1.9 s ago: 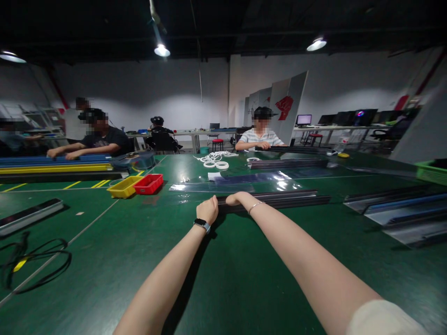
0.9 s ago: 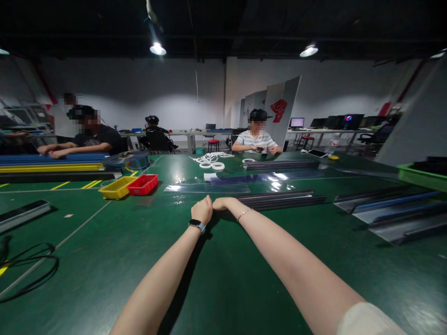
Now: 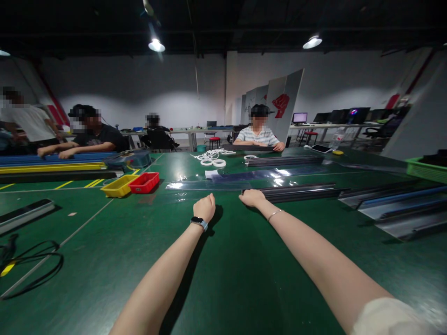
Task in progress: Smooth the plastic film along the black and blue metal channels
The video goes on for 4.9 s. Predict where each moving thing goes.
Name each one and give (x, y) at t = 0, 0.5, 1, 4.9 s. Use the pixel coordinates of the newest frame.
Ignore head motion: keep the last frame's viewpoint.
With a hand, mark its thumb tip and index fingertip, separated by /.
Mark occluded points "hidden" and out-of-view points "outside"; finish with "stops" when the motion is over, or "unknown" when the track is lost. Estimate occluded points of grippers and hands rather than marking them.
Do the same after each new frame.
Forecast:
black metal channel: (292, 195) (323, 185) (338, 180) (368, 170)
right hand: (240, 196)/(246, 198) (272, 190)/(278, 195) (292, 189)/(298, 193) unknown

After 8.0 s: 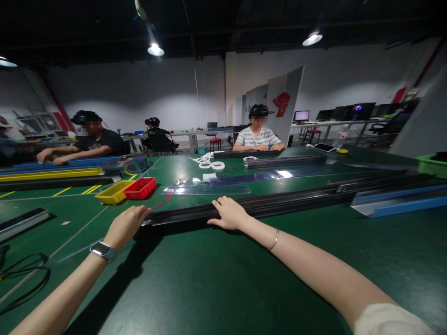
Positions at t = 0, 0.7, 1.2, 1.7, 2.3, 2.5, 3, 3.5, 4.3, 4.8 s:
black metal channel: (269, 207) (279, 205) (228, 222) (256, 219) (288, 213) (288, 215) (284, 215) stops
clear plastic film strip: (269, 201) (278, 199) (228, 214) (256, 211) (287, 206) (284, 207) (263, 209) (260, 212) (263, 210) (264, 210)
left hand: (150, 213)/(147, 213) (171, 210)/(167, 211) (103, 232)/(107, 227) unknown
right hand: (211, 223)/(214, 203) (229, 220)/(229, 200) (169, 243)/(184, 217) (202, 238)/(209, 212) (241, 231)/(239, 206) (240, 225)/(239, 204) (248, 210)/(243, 193) (254, 215)/(228, 206) (253, 225)/(239, 213) (266, 217)/(260, 218)

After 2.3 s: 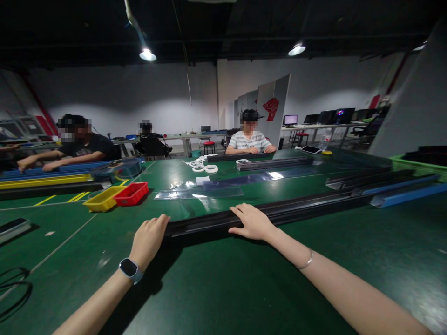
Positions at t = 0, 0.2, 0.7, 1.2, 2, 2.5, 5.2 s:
clear plastic film strip: (276, 206) (273, 206) (253, 209) (250, 212) (253, 210) (255, 210) (268, 208)
left hand: (170, 221)/(167, 224) (171, 224)/(168, 225) (187, 246)/(192, 237) (193, 259)/(202, 247) (190, 243)/(200, 230) (190, 240)/(197, 227) (187, 238)/(191, 225)
right hand: (233, 231)/(232, 208) (233, 226)/(231, 205) (239, 211)/(235, 195) (245, 215)/(220, 207) (244, 225)/(231, 214) (256, 217)/(251, 219) (285, 214)/(278, 197)

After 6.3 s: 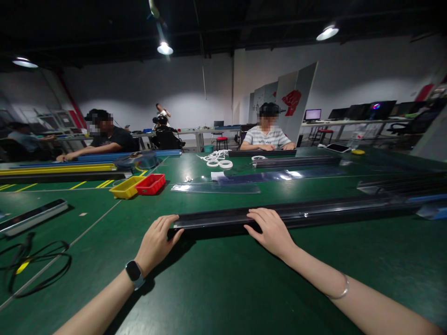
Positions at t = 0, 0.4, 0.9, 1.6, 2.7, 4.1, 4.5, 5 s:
black metal channel: (298, 215) (297, 216) (297, 215) (303, 207) stops
left hand: (181, 232)/(180, 219) (180, 233)/(182, 225) (180, 234)/(183, 227) (195, 215)/(195, 206) (200, 215)/(194, 211) (193, 208)/(193, 201) stops
right hand: (251, 227)/(249, 216) (250, 226)/(250, 218) (253, 224)/(251, 219) (247, 214)/(247, 209) (248, 214)/(251, 209) (249, 211)/(250, 199) (250, 209)/(250, 198) (252, 210)/(251, 203)

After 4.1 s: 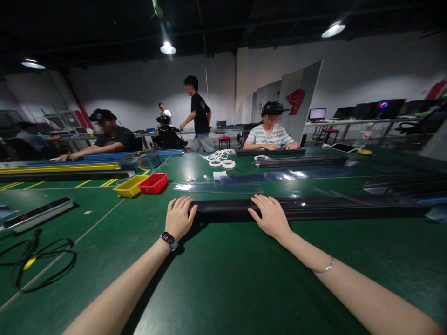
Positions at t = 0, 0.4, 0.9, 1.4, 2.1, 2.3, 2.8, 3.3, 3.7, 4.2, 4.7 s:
left hand: (196, 208)/(196, 201) (197, 208)/(196, 201) (196, 208)/(195, 204) (191, 217)/(193, 210) (189, 216)/(192, 210) (190, 215)/(190, 211) (189, 215)/(189, 213) stops
right hand: (252, 211)/(253, 199) (253, 210)/(253, 198) (255, 211)/(254, 203) (258, 213)/(255, 206) (259, 213)/(255, 207) (258, 213)/(255, 207) (258, 212)/(258, 209) (258, 212)/(259, 210) (258, 211)/(260, 211) stops

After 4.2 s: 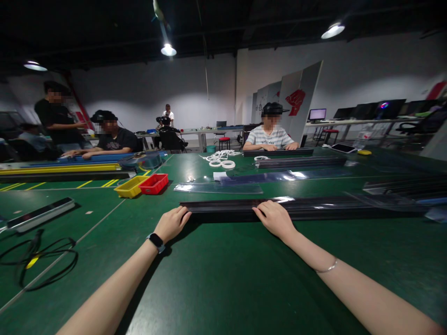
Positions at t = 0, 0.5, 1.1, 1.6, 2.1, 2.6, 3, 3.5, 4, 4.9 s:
left hand: (190, 215)/(188, 215) (190, 216)/(188, 215) (190, 216)/(188, 215) (190, 216)/(188, 215) (190, 215)/(188, 215) (191, 214)/(188, 215) (192, 214)/(186, 218) (189, 224)/(186, 220) stops
right hand: (257, 211)/(260, 212) (257, 211)/(261, 213) (257, 211)/(261, 213) (257, 210)/(262, 213) (256, 209)/(262, 212) (255, 207)/(263, 215) (257, 207)/(267, 219) (260, 208)/(270, 219) (248, 207)/(257, 218) (196, 224)/(206, 219)

